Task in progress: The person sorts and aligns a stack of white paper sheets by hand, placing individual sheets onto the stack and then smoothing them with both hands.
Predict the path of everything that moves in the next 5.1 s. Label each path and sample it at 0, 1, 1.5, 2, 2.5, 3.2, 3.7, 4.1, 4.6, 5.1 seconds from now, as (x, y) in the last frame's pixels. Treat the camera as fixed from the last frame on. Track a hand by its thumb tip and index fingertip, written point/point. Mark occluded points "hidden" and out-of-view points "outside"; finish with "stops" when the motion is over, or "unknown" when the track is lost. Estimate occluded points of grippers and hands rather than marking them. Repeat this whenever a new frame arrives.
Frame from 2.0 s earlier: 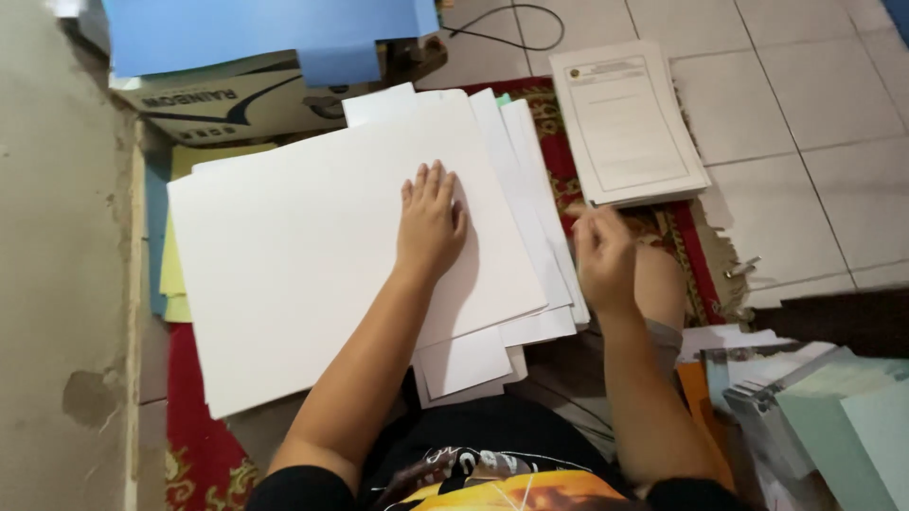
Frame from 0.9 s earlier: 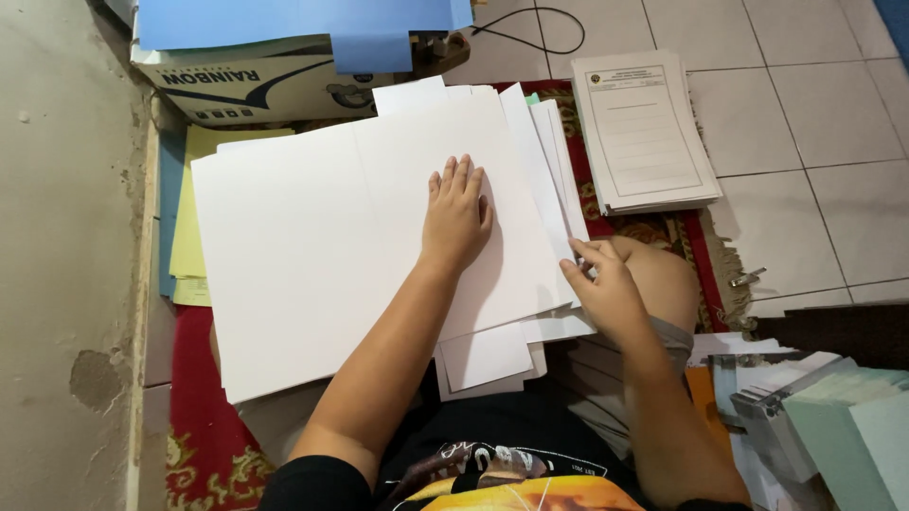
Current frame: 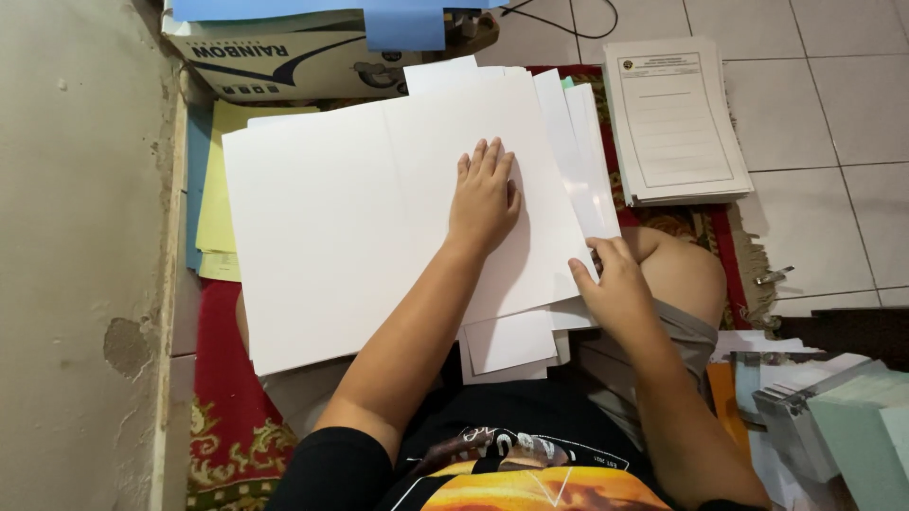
white folder sheet with printed cover: (433, 210) (422, 226) (389, 224) (405, 227) (411, 228) (406, 242) (403, 235) (406, 234) (404, 244) (397, 240)
left hand: (512, 189)/(512, 157) (330, 212)/(370, 215) (331, 223)/(334, 230) (355, 263)/(295, 216) (468, 154)/(459, 116) (444, 152)/(436, 119) (447, 160)/(444, 128) (447, 163)/(442, 125) (441, 137)/(426, 117) (441, 145)/(430, 125)
right hand: (572, 260)/(588, 242) (490, 368)/(471, 303) (484, 340)/(476, 292) (498, 298)/(507, 252) (506, 300)/(500, 253) (442, 135)/(436, 91) (480, 265)/(481, 218) (479, 238)/(481, 194) (430, 123)/(437, 75) (467, 242)/(476, 197)

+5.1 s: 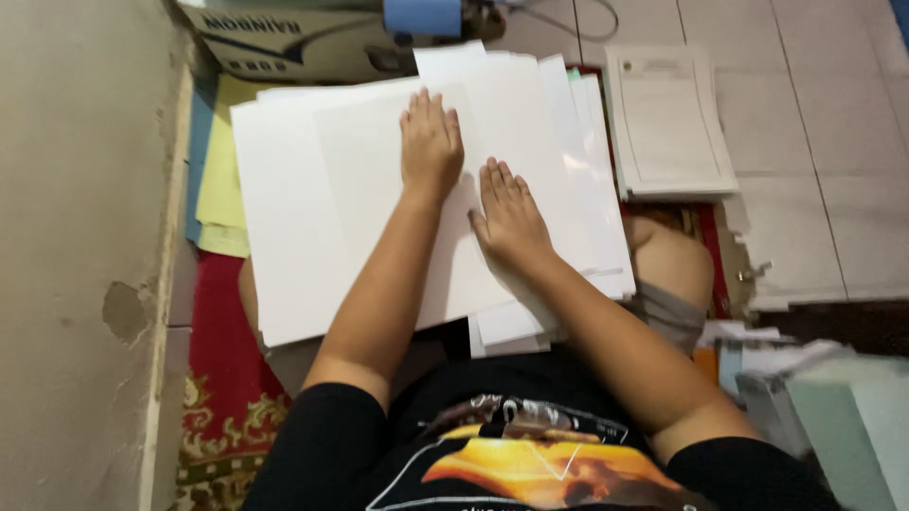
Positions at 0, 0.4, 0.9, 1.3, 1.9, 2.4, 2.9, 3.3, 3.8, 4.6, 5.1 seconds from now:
left hand: (450, 114)/(439, 95) (445, 137)/(443, 99) (435, 130)/(423, 87) (434, 122)/(423, 87) (498, 222)/(500, 184) (483, 85)/(460, 54) (472, 113)/(454, 86) (454, 111)/(432, 79) (437, 84)/(414, 68) (489, 196)/(487, 157) (470, 101)/(464, 67)
right hand: (472, 210)/(482, 168) (469, 189)/(481, 146) (439, 62)/(467, 27) (469, 134)/(489, 98) (504, 242)/(503, 200) (504, 240)/(506, 198) (492, 239)/(494, 196) (453, 163)/(462, 109) (431, 78)/(445, 30) (490, 241)/(496, 198) (490, 243)/(498, 194)

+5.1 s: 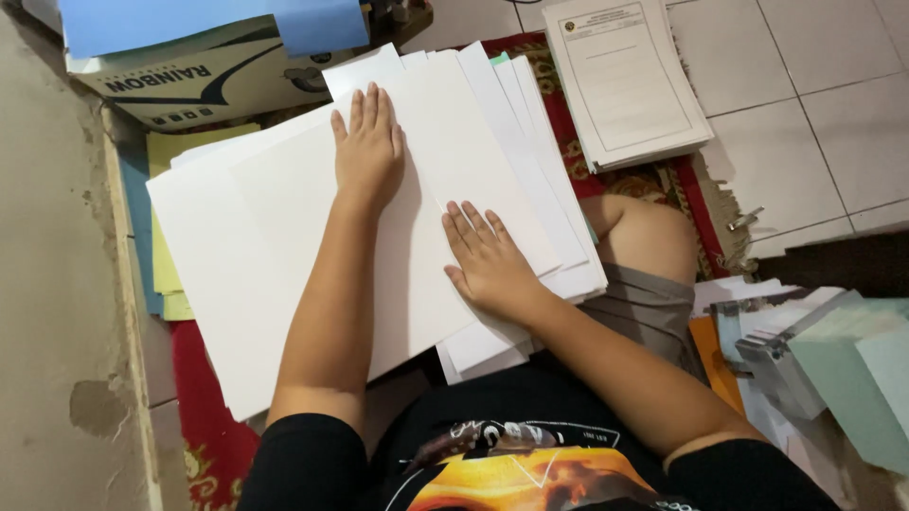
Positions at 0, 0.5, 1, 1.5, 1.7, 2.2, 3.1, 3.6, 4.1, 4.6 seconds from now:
white folder sheet with printed cover: (341, 244) (352, 246) (339, 251) (351, 250) (359, 251) (363, 242) (359, 239) (365, 242) (356, 249) (361, 254)
left hand: (394, 126)/(382, 90) (369, 110)/(357, 82) (376, 124)/(363, 97) (440, 243)/(434, 204) (418, 169)/(411, 137) (382, 142)/(354, 108) (422, 151)/(406, 116) (440, 157)/(420, 117) (438, 244)/(444, 199) (423, 251)/(429, 209)
right hand: (447, 268)/(445, 217) (370, 151)/(361, 99) (424, 240)/(423, 193) (443, 266)/(439, 215) (448, 268)/(446, 219) (384, 136)/(379, 89) (464, 290)/(462, 237) (454, 286)/(458, 232) (460, 315)/(468, 256) (462, 269)/(471, 231)

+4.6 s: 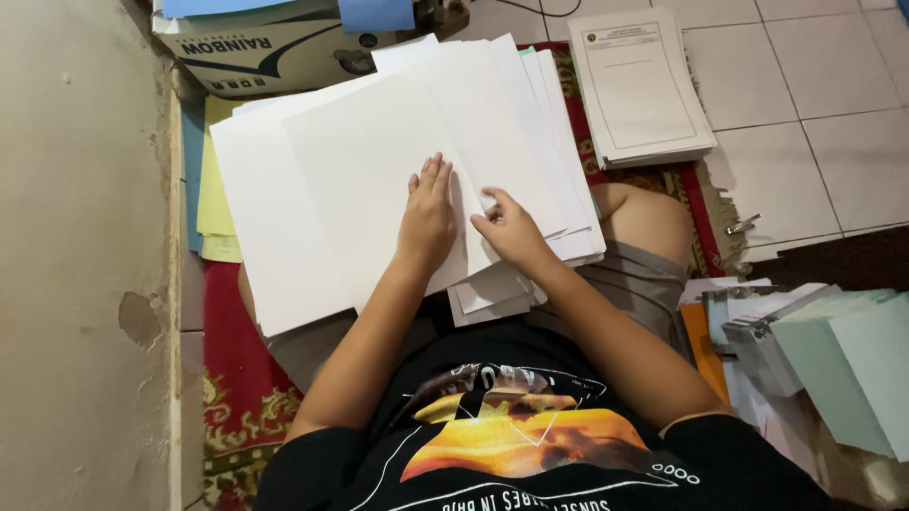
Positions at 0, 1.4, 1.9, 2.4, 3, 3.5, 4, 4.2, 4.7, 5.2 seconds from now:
white folder sheet with printed cover: (386, 192) (541, 92) (659, 55) (636, 84) stops
white folder sheet: hidden (401, 184) (401, 184) (401, 184) (401, 184) (401, 184) (407, 171) (412, 165) (382, 178) (382, 206)
left hand: (440, 203)/(448, 165) (538, 140)/(537, 119) (485, 118)/(490, 98) (481, 120)/(489, 101) (480, 117)/(490, 102) (489, 105)/(493, 108) (464, 124)/(485, 127) (477, 141)/(492, 132) (243, 180)/(304, 163) (372, 140)/(357, 118)
right hand: (473, 220)/(484, 190) (610, 189)/(614, 174) (661, 132)/(671, 129) (644, 151)/(660, 149) (639, 144)/(674, 147) (550, 203)/(556, 181) (533, 197)/(544, 180) (566, 178)/(565, 172) (459, 253)/(430, 213) (469, 228)/(455, 203)

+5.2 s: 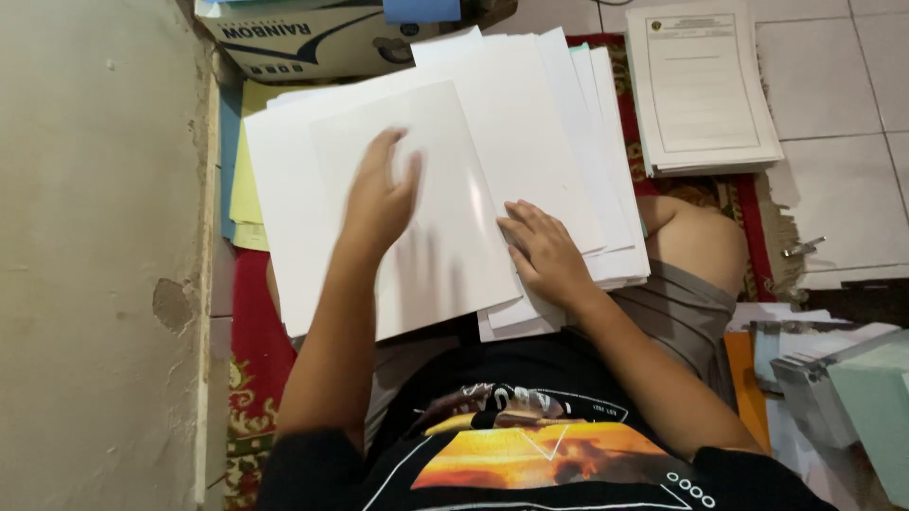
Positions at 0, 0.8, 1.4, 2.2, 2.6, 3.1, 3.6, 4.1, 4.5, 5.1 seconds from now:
white folder sheet: (419, 210) (401, 224) (417, 214) (425, 225) (417, 215) (413, 206) (407, 222) (408, 216) (419, 208) (424, 218)
left hand: (419, 157)/(404, 132) (450, 132)/(450, 96) (456, 134)/(451, 97) (451, 125)/(433, 95) (444, 127)/(432, 89) (490, 249)/(491, 208) (496, 86)/(473, 49) (495, 138)/(481, 100) (438, 129)/(416, 96) (441, 130)/(419, 99)
right hand: (511, 248)/(498, 220) (453, 141)/(453, 101) (474, 234)/(475, 186) (450, 121)/(450, 81) (486, 236)/(490, 191) (498, 262)/(505, 217) (499, 268)/(508, 219) (500, 265)/(507, 216) (462, 212)/(473, 166) (462, 162)/(461, 115)

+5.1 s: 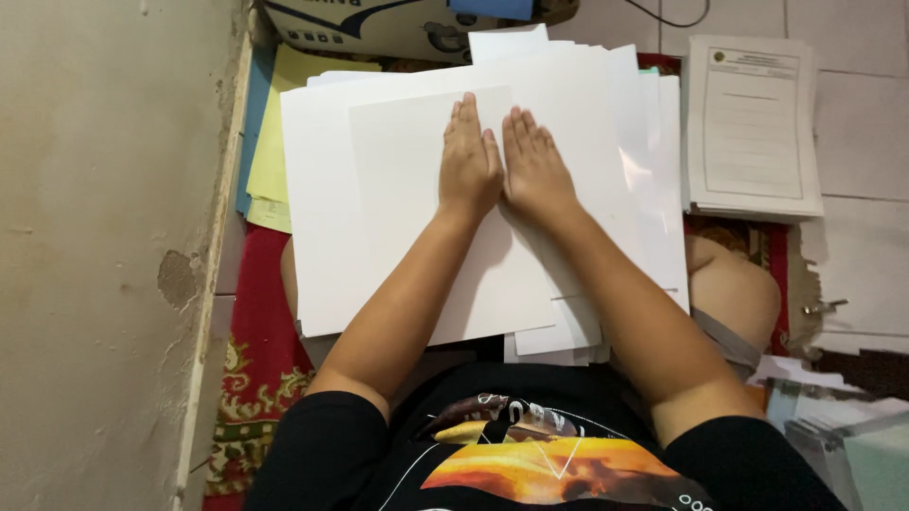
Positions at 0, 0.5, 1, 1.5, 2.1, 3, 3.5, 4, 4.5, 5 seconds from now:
left hand: (488, 133)/(469, 96) (517, 157)/(511, 119) (534, 184)/(527, 143) (523, 111)/(512, 76) (504, 101)/(484, 66) (519, 236)/(521, 196) (549, 75)/(522, 34) (545, 139)/(533, 95) (528, 135)/(520, 114) (499, 137)/(508, 118)
right hand: (502, 169)/(508, 119) (519, 305)/(528, 255) (517, 303)/(526, 253) (513, 274)/(521, 219) (499, 154)/(505, 104) (522, 288)/(527, 240) (522, 289)/(538, 237) (501, 242)/(526, 190) (509, 354)/(532, 282) (567, 282)/(552, 260)

